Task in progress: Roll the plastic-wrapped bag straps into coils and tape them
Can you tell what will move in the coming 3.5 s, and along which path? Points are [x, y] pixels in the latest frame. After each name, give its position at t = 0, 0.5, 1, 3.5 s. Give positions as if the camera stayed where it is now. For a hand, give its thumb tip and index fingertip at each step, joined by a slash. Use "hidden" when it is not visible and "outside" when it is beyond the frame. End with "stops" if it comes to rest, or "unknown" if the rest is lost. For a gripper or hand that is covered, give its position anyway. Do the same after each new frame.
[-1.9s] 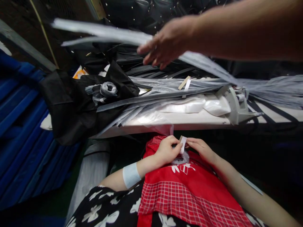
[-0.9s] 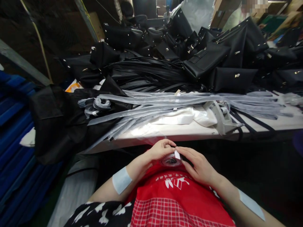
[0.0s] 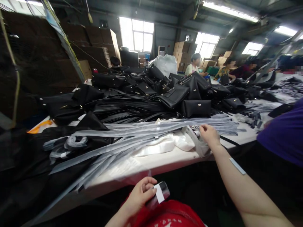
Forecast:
coiled plastic-wrapped strap with white band: [159, 194] [165, 192] [168, 180] [48, 159]
left hand: [157, 189]/[156, 185] [163, 188]/[161, 183] [171, 177]/[167, 171] [104, 140]/[99, 134]
right hand: [199, 128]/[198, 130] [209, 142]/[208, 145] unknown

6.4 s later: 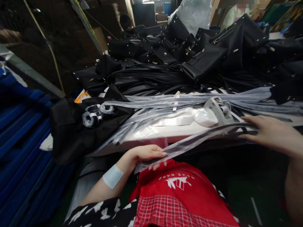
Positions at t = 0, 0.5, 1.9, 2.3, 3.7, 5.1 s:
plastic-wrapped black bag strap: [194, 141] [180, 163] [182, 137] [176, 138] [172, 130] [169, 121]
left hand: [168, 154]/[167, 166] [175, 166]/[170, 170] [180, 144]/[185, 157] unknown
right hand: [237, 130]/[242, 120] [183, 151]/[185, 156] [199, 136]/[196, 122] [191, 168]/[188, 175] [169, 148]/[165, 148] [171, 147]/[172, 151]

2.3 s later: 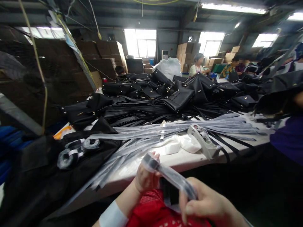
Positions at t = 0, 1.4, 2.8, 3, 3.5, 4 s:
plastic-wrapped black bag strap: [163, 170] [158, 163] [156, 152] [162, 161] [161, 169] [163, 183]
right hand: [180, 204]/[179, 217] [159, 184]/[155, 185] [161, 182]/[163, 188] [162, 183]/[165, 193] [179, 199]/[179, 196] [172, 183]/[175, 198]

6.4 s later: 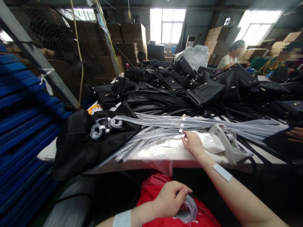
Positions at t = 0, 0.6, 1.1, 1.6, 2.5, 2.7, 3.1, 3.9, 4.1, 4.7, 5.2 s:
plastic-wrapped black bag strap: [187, 208] [188, 203] [190, 204] [189, 204] [186, 203] stops
white paper strip: [181, 128] [197, 142] [178, 146] stops
left hand: [187, 188]/[191, 192] [189, 184]/[194, 190] [192, 183]/[195, 190] [192, 183]/[195, 190] [188, 182]/[192, 190] stops
right hand: [183, 138]/[182, 135] [199, 144]/[196, 141] [183, 152]/[181, 152] [181, 153]/[180, 154] [181, 153]/[180, 155] [180, 153]/[180, 155] [180, 155]/[180, 155] stops

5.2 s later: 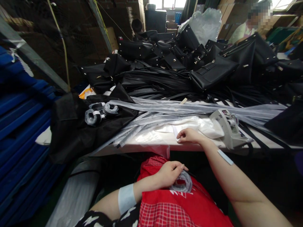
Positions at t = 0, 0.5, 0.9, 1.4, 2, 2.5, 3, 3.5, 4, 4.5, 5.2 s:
plastic-wrapped black bag strap: [182, 182] [181, 182] [175, 171] [175, 163] [178, 164] [177, 166] [177, 168] [175, 166] [175, 166] [176, 167] [173, 161]
white paper strip: [175, 131] [176, 131] [178, 134] [179, 139] [185, 140] [190, 139] [183, 141] [177, 148] [176, 148] [175, 150] [181, 147]
left hand: [185, 166]/[188, 171] [184, 166]/[188, 170] [180, 156]/[182, 159] [178, 153]/[181, 152] [180, 156]/[183, 154] [179, 151]/[182, 151] [182, 154]/[183, 156] [180, 153]/[182, 152] [179, 153]/[183, 154] [178, 153]/[179, 160] [173, 146]/[175, 151]
right hand: [179, 142]/[178, 140] [177, 139]/[178, 140] [179, 142]/[178, 144] [180, 150]/[177, 153] [182, 152]/[178, 153] [187, 146]/[185, 146] [188, 147]/[183, 141] [183, 155]/[177, 146] [183, 155]/[176, 148] [183, 157]/[177, 149] [199, 153]/[188, 147]

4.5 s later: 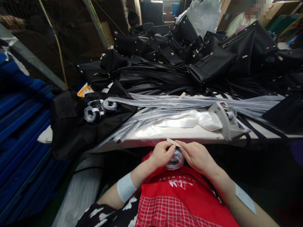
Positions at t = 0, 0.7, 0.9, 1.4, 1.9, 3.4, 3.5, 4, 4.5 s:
plastic-wrapped black bag strap: [175, 158] [172, 153] [172, 153] [173, 155] [176, 152] stops
white paper strip: [174, 143] [179, 139] [179, 138] [178, 139] [181, 137] [185, 136] stops
left hand: [176, 145]/[178, 151] [171, 138]/[173, 143] [172, 138]/[173, 144] [174, 139]/[176, 145] [180, 147]/[183, 145] [183, 146]/[185, 143] stops
right hand: [181, 149]/[175, 142] [196, 143]/[185, 139] [195, 146]/[186, 139] [194, 143]/[186, 143] [189, 145]/[184, 140] [188, 143]/[185, 145] stops

